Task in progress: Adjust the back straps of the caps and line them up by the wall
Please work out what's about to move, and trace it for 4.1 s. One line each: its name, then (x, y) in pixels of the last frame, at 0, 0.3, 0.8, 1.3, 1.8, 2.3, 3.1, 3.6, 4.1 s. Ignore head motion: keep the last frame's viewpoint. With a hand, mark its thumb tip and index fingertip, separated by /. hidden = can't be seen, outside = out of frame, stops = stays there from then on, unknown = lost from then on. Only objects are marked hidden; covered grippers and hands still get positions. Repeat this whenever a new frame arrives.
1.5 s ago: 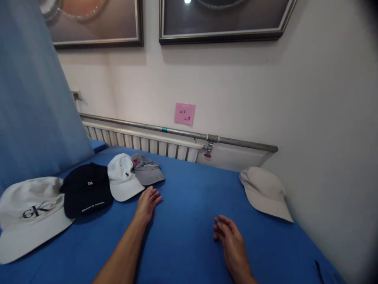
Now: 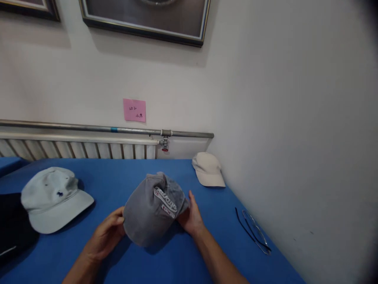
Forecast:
gray baseball cap with red logo: (155, 209) (164, 209) (164, 204) (148, 242) (151, 241) (147, 233) stops
left hand: (127, 216)/(132, 216) (133, 216)/(131, 222) (117, 202)/(120, 200) (118, 199)/(120, 196) (138, 218)/(140, 215) (136, 214)/(139, 210) (143, 232)/(155, 219) (143, 230)/(154, 219) (141, 228)/(149, 223)
right hand: (186, 190)/(176, 192) (187, 192)/(184, 191) (185, 208)/(184, 195) (160, 231)/(159, 236) (164, 245)/(163, 245) (162, 241)/(152, 226) (162, 249)/(155, 239) stops

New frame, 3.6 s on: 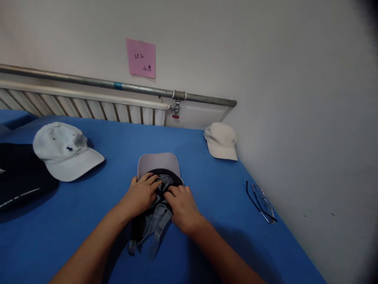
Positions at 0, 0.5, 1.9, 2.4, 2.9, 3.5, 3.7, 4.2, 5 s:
gray baseball cap with red logo: (156, 194) (155, 193) (165, 185) (167, 195) (168, 198) stops
left hand: (152, 190)/(163, 182) (150, 188)/(158, 185) (152, 178)/(151, 183) (154, 185)/(152, 191) (160, 192)/(158, 197) (161, 193)/(166, 192) (162, 194)/(167, 194) stops
right hand: (170, 206)/(164, 199) (171, 206)/(165, 198) (187, 198)/(181, 185) (199, 173)/(193, 175) (194, 181)/(189, 180) (189, 182)/(185, 182) (193, 180)/(189, 176) (189, 189)/(190, 182) (178, 191)/(179, 194)

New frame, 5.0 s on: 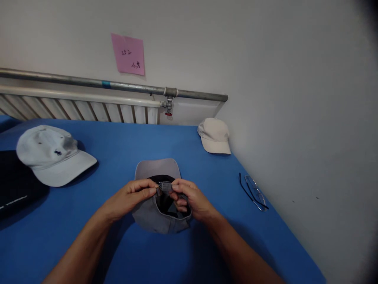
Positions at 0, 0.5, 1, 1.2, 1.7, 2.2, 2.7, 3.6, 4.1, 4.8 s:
left hand: (158, 189)/(160, 193) (158, 192)/(159, 197) (159, 195)/(158, 202) (159, 194)/(158, 201) (160, 195)/(158, 202) (161, 193)/(156, 195) (159, 198)/(154, 203) (146, 200)/(145, 208) (145, 196)/(143, 205) (157, 204)/(163, 198)
right hand: (172, 187)/(174, 190) (168, 194)/(170, 195) (165, 198)/(164, 203) (168, 196)/(166, 202) (165, 199)/(164, 204) (163, 201)/(163, 191) (161, 204)/(159, 200) (165, 211)/(161, 204) (161, 210)/(162, 205) (169, 196)/(170, 188)

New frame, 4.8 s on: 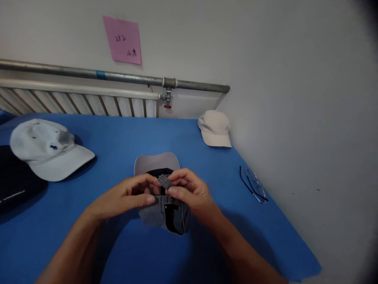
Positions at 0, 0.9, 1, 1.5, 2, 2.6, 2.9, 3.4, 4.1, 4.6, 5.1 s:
left hand: (155, 198)/(161, 191) (156, 197)/(156, 198) (156, 197)/(156, 197) (157, 199)/(157, 198) (158, 199)/(159, 198) (160, 202)/(160, 201) (159, 201)/(160, 200) (157, 197)/(156, 199) (155, 192)/(154, 188) (157, 192)/(156, 193) (157, 194)/(155, 195)
right hand: (167, 190)/(168, 181) (167, 188)/(170, 194) (167, 191)/(170, 196) (165, 195)/(168, 198) (165, 195)/(167, 200) (162, 199)/(165, 202) (160, 199)/(166, 199) (158, 201)/(161, 194) (157, 199)/(158, 191) (156, 201)/(155, 192) (156, 202)/(154, 194)

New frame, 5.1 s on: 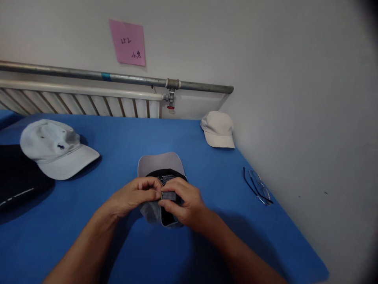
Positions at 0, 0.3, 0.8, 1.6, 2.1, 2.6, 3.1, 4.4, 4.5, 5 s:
left hand: (162, 194)/(160, 195) (161, 195)/(158, 197) (156, 191)/(152, 195) (161, 193)/(155, 194) (157, 194)/(149, 194) (156, 197)/(153, 197) (160, 211)/(165, 194) (163, 199)/(161, 193) (163, 200)/(160, 194) (160, 198)/(160, 189)
right hand: (161, 202)/(159, 194) (160, 203)/(159, 195) (165, 197)/(165, 192) (163, 200)/(161, 194) (164, 200)/(161, 194) (171, 192)/(164, 188) (166, 199)/(167, 196) (177, 195)/(177, 190) (178, 194)/(179, 189) (181, 189)/(182, 185)

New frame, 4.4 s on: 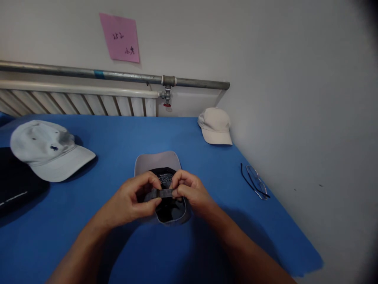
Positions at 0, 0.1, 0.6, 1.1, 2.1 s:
left hand: (160, 198)/(158, 192) (161, 198)/(158, 192) (157, 197)/(158, 188) (155, 191)/(162, 187) (159, 201)/(159, 204)
right hand: (174, 193)/(174, 188) (176, 192)/(176, 187) (179, 187)/(179, 183) (172, 187)/(167, 182) (173, 202)/(171, 200)

